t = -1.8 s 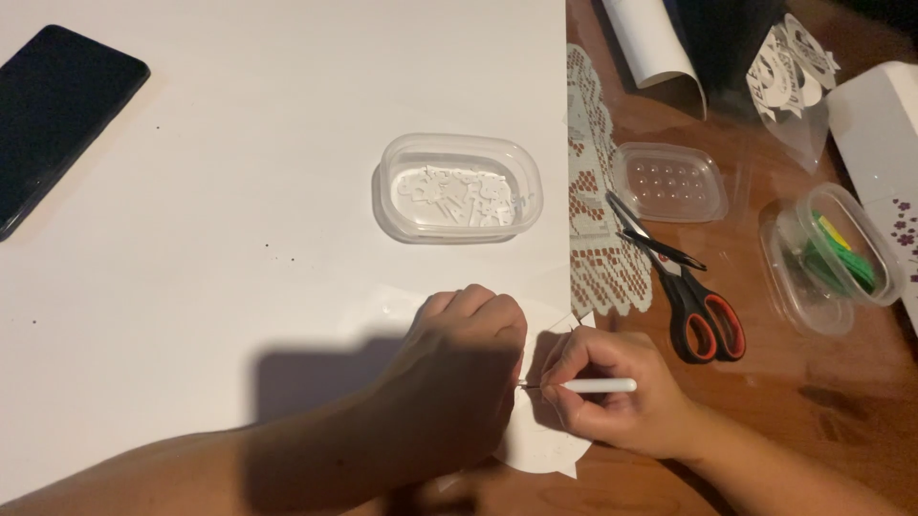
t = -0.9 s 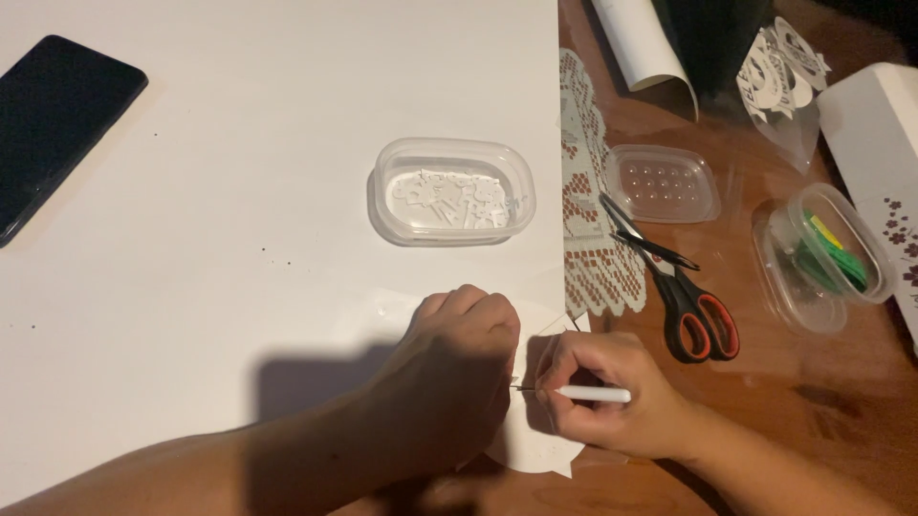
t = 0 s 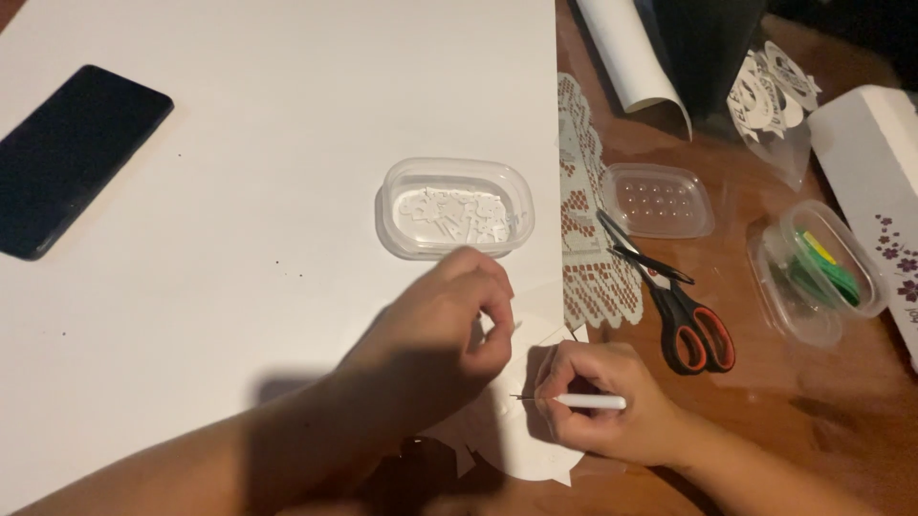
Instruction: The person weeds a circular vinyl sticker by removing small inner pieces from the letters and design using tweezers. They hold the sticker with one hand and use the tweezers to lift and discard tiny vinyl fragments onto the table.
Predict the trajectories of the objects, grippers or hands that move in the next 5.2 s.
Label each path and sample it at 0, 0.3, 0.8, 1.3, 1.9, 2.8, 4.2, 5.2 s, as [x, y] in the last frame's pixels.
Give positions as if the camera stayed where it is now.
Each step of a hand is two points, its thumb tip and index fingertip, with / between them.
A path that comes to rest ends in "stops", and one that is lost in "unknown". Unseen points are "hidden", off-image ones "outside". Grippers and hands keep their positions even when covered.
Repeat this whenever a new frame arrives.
round white vinyl sticker on clear backing: [505, 397] [505, 397] [505, 397] [518, 394] [515, 393] [497, 389] [496, 382] [526, 409]
white-handled weeding pick: [579, 401] [579, 401] [584, 394] [603, 376] [604, 371] [699, 245] hidden [714, 275]
black tweezers: [653, 265] [653, 265] [653, 265] [653, 265] [653, 265] [653, 265] [636, 280] [684, 336]
left hand: [491, 324]/[498, 331] [435, 209]/[440, 217] [495, 346]/[507, 334] [488, 411]/[497, 404] [487, 413]/[493, 409] [426, 399]/[522, 323] [461, 426]/[443, 307] [491, 364]/[509, 226]
right hand: [540, 403]/[555, 406] [545, 405]/[556, 407] [546, 401]/[564, 400] [564, 382]/[592, 386] [566, 380]/[587, 380] [694, 257]/[697, 230] [642, 297]/[640, 282] [596, 368]/[679, 350]

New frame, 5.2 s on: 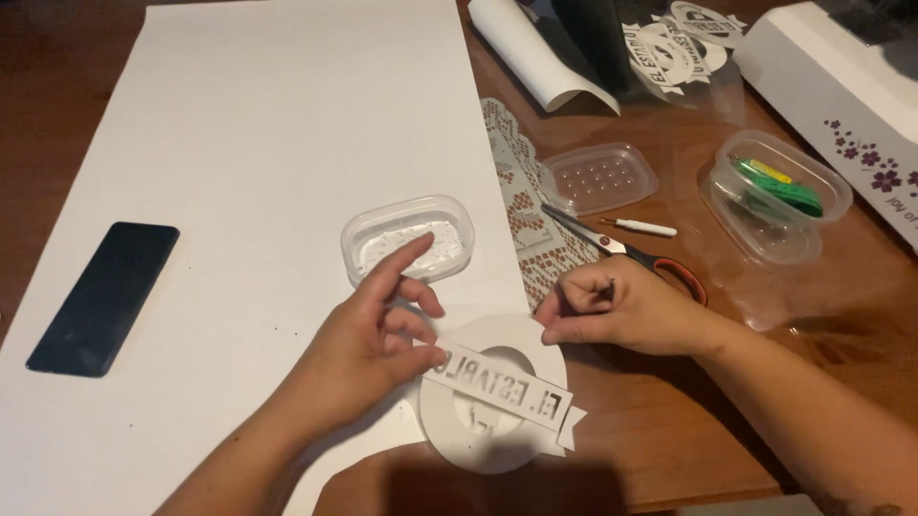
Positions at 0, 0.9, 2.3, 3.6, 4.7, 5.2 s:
round white vinyl sticker on clear backing: [495, 390] [529, 317] [514, 346] [525, 339] [535, 363] [507, 349]
black tweezers: [610, 288] [685, 224] [572, 365] [576, 376] [477, 172] [441, 198]
left hand: [443, 357]/[429, 240] [464, 373]/[472, 303] [490, 401]/[498, 370] [494, 396]/[502, 363] [491, 414]/[500, 373] [454, 401]/[489, 363]
right hand: [547, 338]/[610, 301] [592, 266]/[670, 252] [547, 384]/[530, 365] [552, 399]/[543, 385] [448, 193]/[455, 187] [425, 216]/[425, 214]

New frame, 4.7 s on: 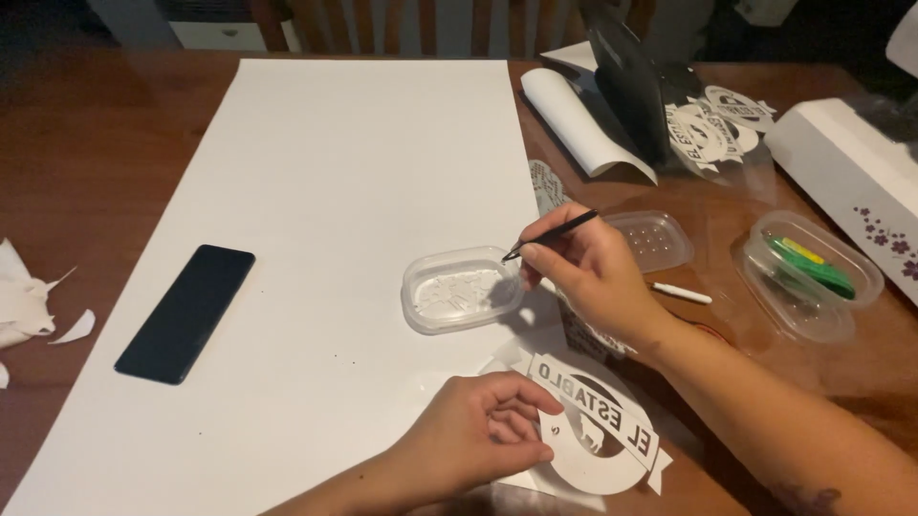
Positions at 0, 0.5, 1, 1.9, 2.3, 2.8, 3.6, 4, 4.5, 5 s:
round white vinyl sticker on clear backing: [592, 411] [568, 395] [512, 297] [494, 303] [497, 293] [401, 220] [386, 217] [452, 256] [459, 266] [460, 264]
black tweezers: [551, 234] [510, 252] [597, 301] [560, 345] [573, 335] [641, 212] [538, 265] [557, 321] [543, 337] [553, 331]
left hand: [550, 455]/[557, 417] [517, 439]/[550, 407] [489, 377]/[491, 338] [491, 374]/[487, 348] [483, 370]/[481, 344] [398, 303]/[383, 276] [390, 290]/[368, 257] [454, 321]/[446, 312] [450, 334]/[450, 318] [450, 334]/[451, 321]
right hand: [523, 249]/[529, 245] [495, 266]/[492, 263] [563, 332]/[553, 293] [533, 360]/[517, 348] [545, 352]/[535, 338] [610, 219]/[615, 208] [528, 285]/[520, 271] [528, 336]/[518, 311] [510, 349]/[504, 326] [524, 341]/[517, 324]

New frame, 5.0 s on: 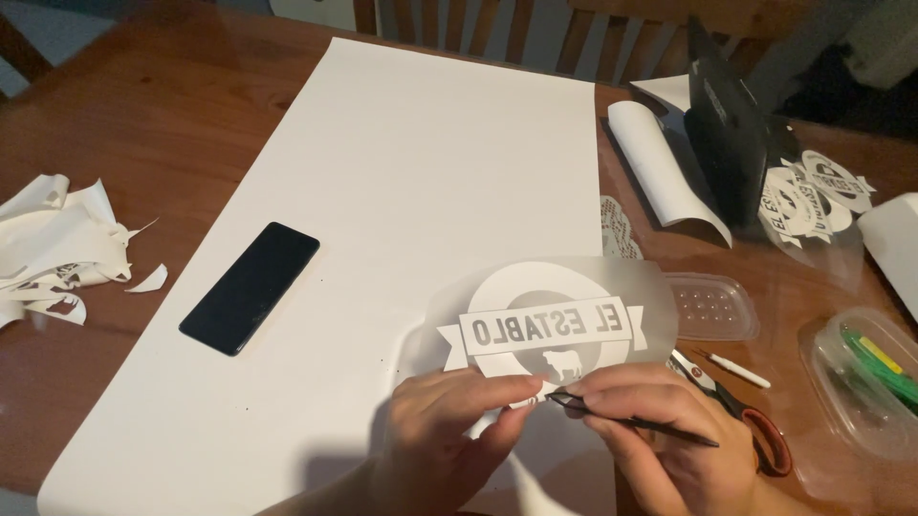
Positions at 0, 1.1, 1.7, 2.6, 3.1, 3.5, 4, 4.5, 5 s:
round white vinyl sticker on clear backing: [546, 327] [549, 334] [552, 339] [553, 337] [429, 221] [445, 217] [491, 263] [535, 305] [535, 307]
black tweezers: [633, 420] [635, 425] [621, 433] [634, 424] [649, 343] [616, 314] [677, 374] [625, 439] [564, 411]
left hand: [521, 394]/[531, 388] [528, 400]/[535, 392] [529, 396]/[532, 391] [527, 397]/[531, 383] [432, 312]/[409, 278] [439, 313]/[428, 268] [497, 358]/[490, 322] [531, 396]/[525, 368] [534, 401]/[527, 371]
right hand: [598, 420]/[594, 402] [603, 425]/[595, 401] [582, 430]/[580, 412] [598, 420]/[593, 406] [620, 350]/[618, 343] [594, 317]/[579, 308] [634, 375]/[616, 355] [576, 424]/[584, 409] [572, 445]/[576, 413]

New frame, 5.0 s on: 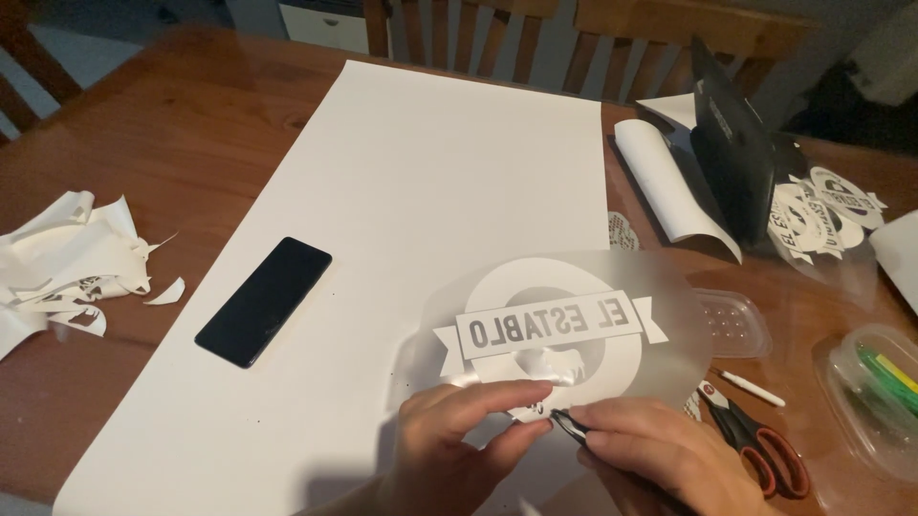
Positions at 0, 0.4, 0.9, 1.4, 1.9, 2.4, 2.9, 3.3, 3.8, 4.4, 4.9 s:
round white vinyl sticker on clear backing: [546, 325] [549, 327] [555, 331] [484, 280] [446, 249] [450, 251] [451, 255] [454, 255] [464, 257] [528, 317] [530, 321]
black tweezers: [577, 431] [581, 433] [589, 444] [610, 422] [586, 352] [580, 370] [589, 375] [594, 363] [612, 366] [629, 462] [607, 459]
left hand: [546, 421]/[539, 390] [548, 422]/[543, 394] [544, 424]/[548, 399] [504, 373]/[488, 336] [471, 350]/[449, 312] [471, 352]/[452, 310] [469, 351]/[452, 310] [471, 352]/[458, 311] [476, 355]/[465, 316] [532, 397]/[526, 385] [531, 403]/[529, 392]
right hand: [586, 466]/[590, 433] [609, 478]/[589, 439] [615, 470]/[596, 461] [626, 444]/[620, 426] [572, 364]/[565, 347] [568, 373]/[564, 365] [580, 376]/[579, 370] [585, 368]/[583, 359] [593, 377]/[590, 369] [583, 450]/[600, 445] [580, 444]/[595, 443]

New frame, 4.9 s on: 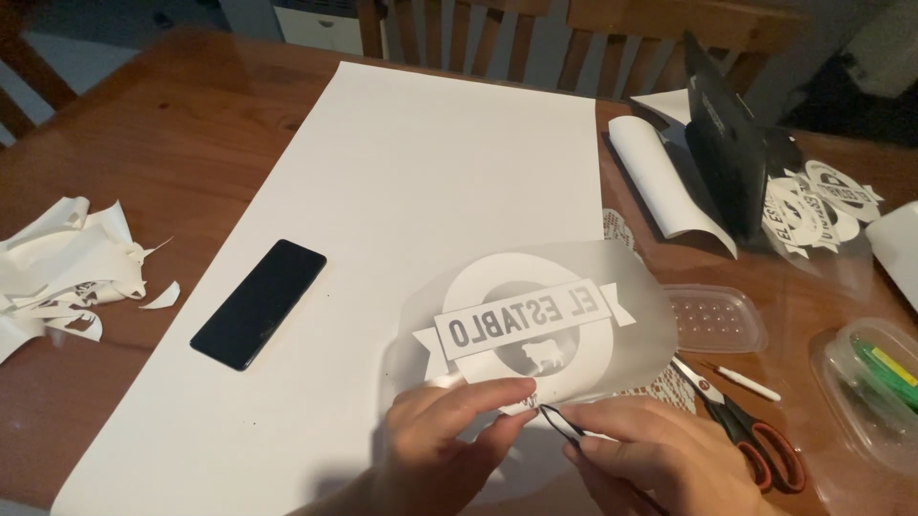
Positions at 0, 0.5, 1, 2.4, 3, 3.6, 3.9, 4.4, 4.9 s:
round white vinyl sticker on clear backing: [524, 320] [524, 320] [523, 319] [521, 324] [522, 321] [530, 323] [498, 295] [453, 265] [457, 266]
black tweezers: [600, 456] [599, 459] [603, 459] [604, 464] [607, 464] [619, 453] [648, 449] [584, 362] [581, 363]
left hand: [525, 401]/[522, 390] [519, 401]/[524, 393] [520, 401]/[524, 391] [524, 405]/[525, 396] [524, 408]/[527, 395] [529, 409]/[532, 397] [508, 380]/[497, 362] [475, 357]/[457, 324] [477, 360]/[460, 324]
right hand: [574, 442]/[587, 440] [569, 446]/[586, 440] [583, 448]/[592, 448] [573, 453]/[587, 448] [585, 461]/[592, 450] [591, 443]/[605, 439] [604, 424]/[622, 443] [568, 365]/[573, 361] [562, 370]/[574, 363]

